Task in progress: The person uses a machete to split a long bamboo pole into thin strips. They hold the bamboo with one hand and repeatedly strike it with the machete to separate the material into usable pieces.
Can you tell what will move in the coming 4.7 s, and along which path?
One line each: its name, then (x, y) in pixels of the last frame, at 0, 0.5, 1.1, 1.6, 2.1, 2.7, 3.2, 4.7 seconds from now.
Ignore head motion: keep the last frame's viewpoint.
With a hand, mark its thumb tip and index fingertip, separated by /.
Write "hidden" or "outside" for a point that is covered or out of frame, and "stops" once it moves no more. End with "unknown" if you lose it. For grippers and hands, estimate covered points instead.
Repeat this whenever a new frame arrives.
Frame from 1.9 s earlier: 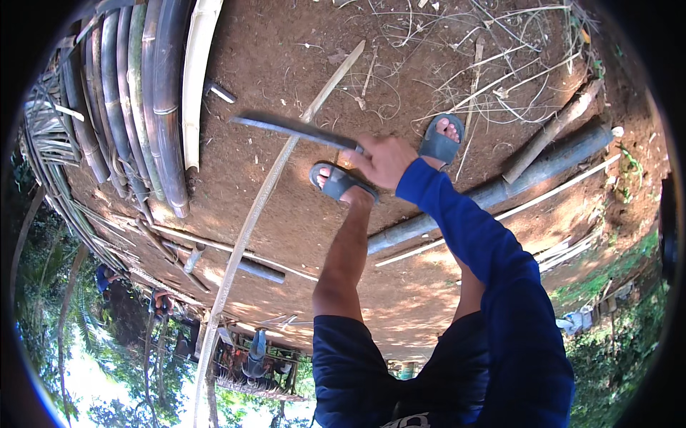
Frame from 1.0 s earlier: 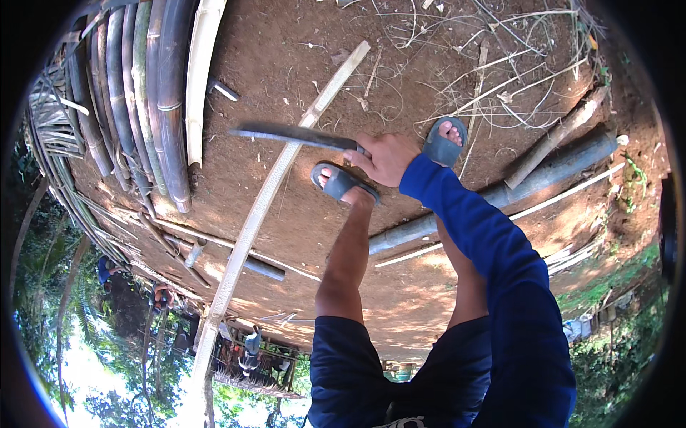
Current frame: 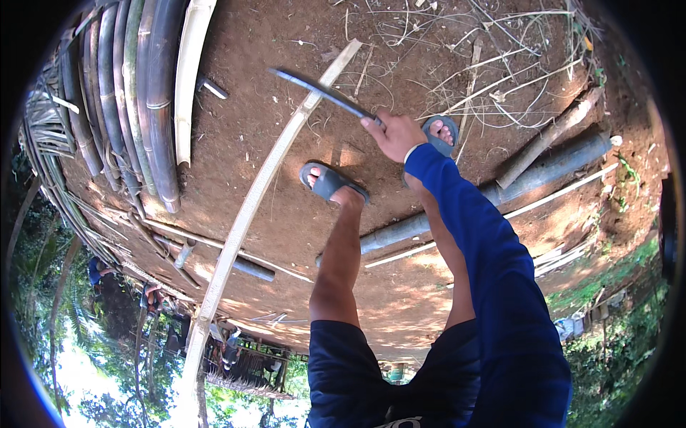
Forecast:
machete: (330, 95) (310, 119) (382, 54) (345, 98) (360, 74) (381, 73) (364, 111) (354, 114)
long split bamboo strip: hidden hidden hidden (244, 228) (243, 225) (262, 233) (271, 237) (268, 239)
right hand: (366, 123)/(380, 127) (357, 138)/(371, 132) (398, 86)/(415, 92) (387, 101)/(405, 105) (396, 100)/(415, 103) (403, 107)/(420, 110) (400, 136)/(417, 130) (392, 146)/(411, 140)

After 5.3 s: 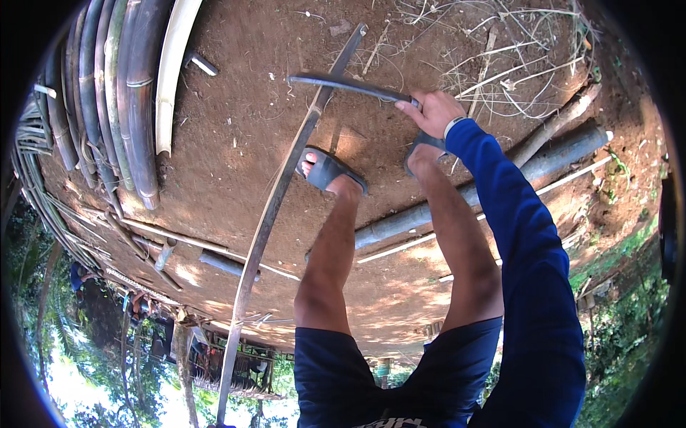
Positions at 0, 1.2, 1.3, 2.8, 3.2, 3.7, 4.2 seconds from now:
machete: (357, 87) (341, 98) (370, 57) (386, 46) (359, 91) (350, 94) (362, 63)
long split bamboo strip: (260, 238) (267, 250) (271, 245) (280, 243) (279, 245) (278, 248) (277, 251)
right hand: (401, 98)/(419, 103) (384, 114)/(408, 120) (394, 88)/(417, 100) (415, 68)/(437, 78) (400, 116)/(420, 117) (396, 117)/(411, 117) (395, 104)/(415, 108)

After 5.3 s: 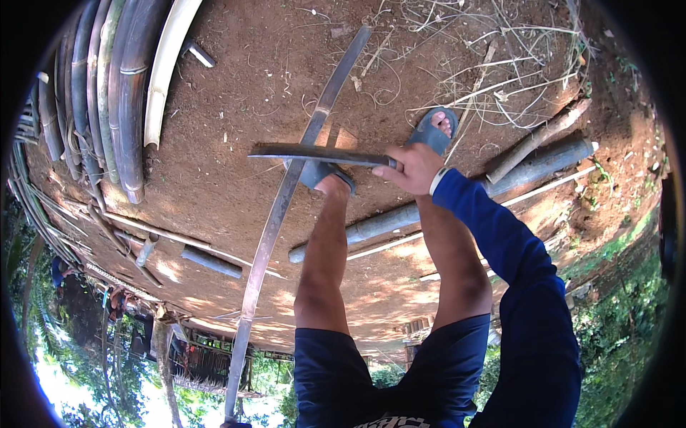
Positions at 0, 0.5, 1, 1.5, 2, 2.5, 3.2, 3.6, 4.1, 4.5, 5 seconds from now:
machete: (327, 154) (334, 158) hidden hidden hidden hidden hidden hidden hidden hidden outside
long split bamboo strip: (270, 235) (228, 307) hidden hidden hidden hidden hidden outside hidden outside outside
left hand: (304, 154)/(312, 147) (182, 405)/(183, 398) outside unknown
right hand: (379, 170)/(397, 161) (364, 253)/(381, 220) unknown

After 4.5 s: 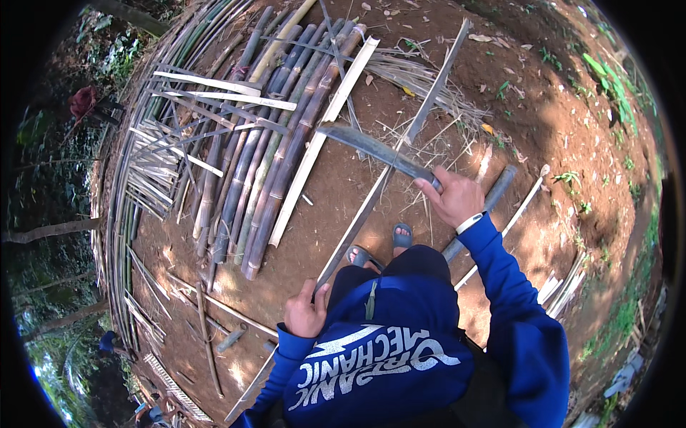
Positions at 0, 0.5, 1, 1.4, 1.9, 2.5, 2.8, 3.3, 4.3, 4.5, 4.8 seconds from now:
machete: (384, 153) (356, 188) (315, 206) (298, 192) (297, 216) (348, 210) (336, 224) (326, 234) (338, 215) (359, 193) (348, 198)
long split bamboo strip: (359, 219) (319, 236) (311, 230) (290, 211) (297, 233) (334, 242) (337, 245) (335, 252) (332, 237) (332, 234) (327, 232)
left hand: (324, 286)/(318, 287) (294, 294)/(288, 295) (290, 256)/(289, 242) (270, 249)/(257, 253) (254, 271)/(261, 247) (302, 285)/(309, 269) (309, 293)/(315, 277) (309, 299)/(315, 283) (294, 295)/(303, 280) (290, 292)/(300, 278) (285, 290)/(294, 275)
right hand: (415, 188)/(437, 189) (378, 211)/(396, 215) (331, 227)/(336, 210) (320, 210)/(327, 200) (317, 229)/(322, 216) (364, 235)/(367, 233) (359, 240)/(360, 238) (357, 245)/(358, 242) (366, 230)/(367, 227) (379, 215)/(379, 213) (377, 212)/(376, 208)

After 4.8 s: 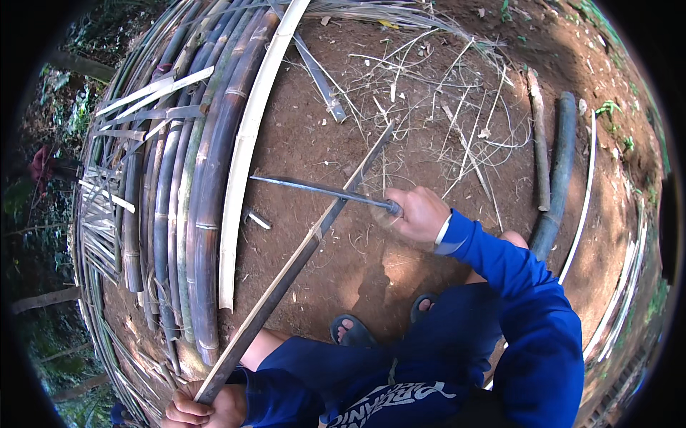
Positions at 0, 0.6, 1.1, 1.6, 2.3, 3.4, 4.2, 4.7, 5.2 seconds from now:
machete: (327, 190) (412, 131) (343, 202) (403, 185) (418, 183) (401, 199) (275, 273) (249, 276) (210, 385)
long split bamboo strip: (279, 287) (266, 272) (234, 286) (230, 274) (229, 271) (225, 277) (241, 345) (241, 392) (258, 389)
left hand: outside outside/(165, 403) (99, 413)/(97, 384) (83, 396)/(87, 371) (84, 389)/(90, 368) (96, 391)/(96, 367) unknown
right hand: (403, 207)/(399, 199) (436, 161)/(437, 158) (395, 237)/(397, 227) (432, 221)/(434, 218) (435, 224)/(438, 222) (427, 242)/(432, 238) (361, 346)/(359, 327) (354, 360)/(354, 335) (332, 403)/(330, 394)

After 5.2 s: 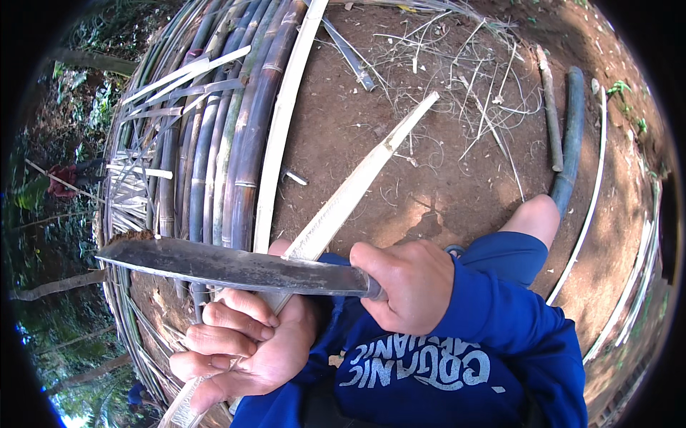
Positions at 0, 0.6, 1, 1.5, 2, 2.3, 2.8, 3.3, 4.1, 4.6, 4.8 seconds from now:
machete: (252, 271) (259, 245) (259, 246) (363, 154) (357, 159) (376, 147) (401, 138) (347, 157) (370, 142) (365, 143) (382, 129)
long split bamboo strip: (305, 248) (280, 274) (299, 243) (309, 263) (304, 257) (310, 255) (267, 258) (288, 225) (314, 224) (319, 225) (316, 220)
left hand: (195, 410)/(217, 369) (201, 393)/(221, 349) (205, 395)/(220, 349) (240, 417)/(237, 353) (232, 415)/(232, 349) (228, 408)/(232, 341) outside/(155, 371) (151, 418)/(159, 368) (158, 416)/(180, 390) (156, 417)/(180, 393) (148, 406)/(174, 387)
right hand: (371, 290)/(369, 273) (369, 280)/(370, 257) (381, 272)/(375, 251) (430, 210)/(429, 199) (428, 203)/(427, 194) (441, 180)/(442, 172) (436, 187)/(440, 176) (406, 181)/(415, 190) (410, 177)/(423, 185) (413, 168)/(423, 178) (419, 158)/(427, 168)

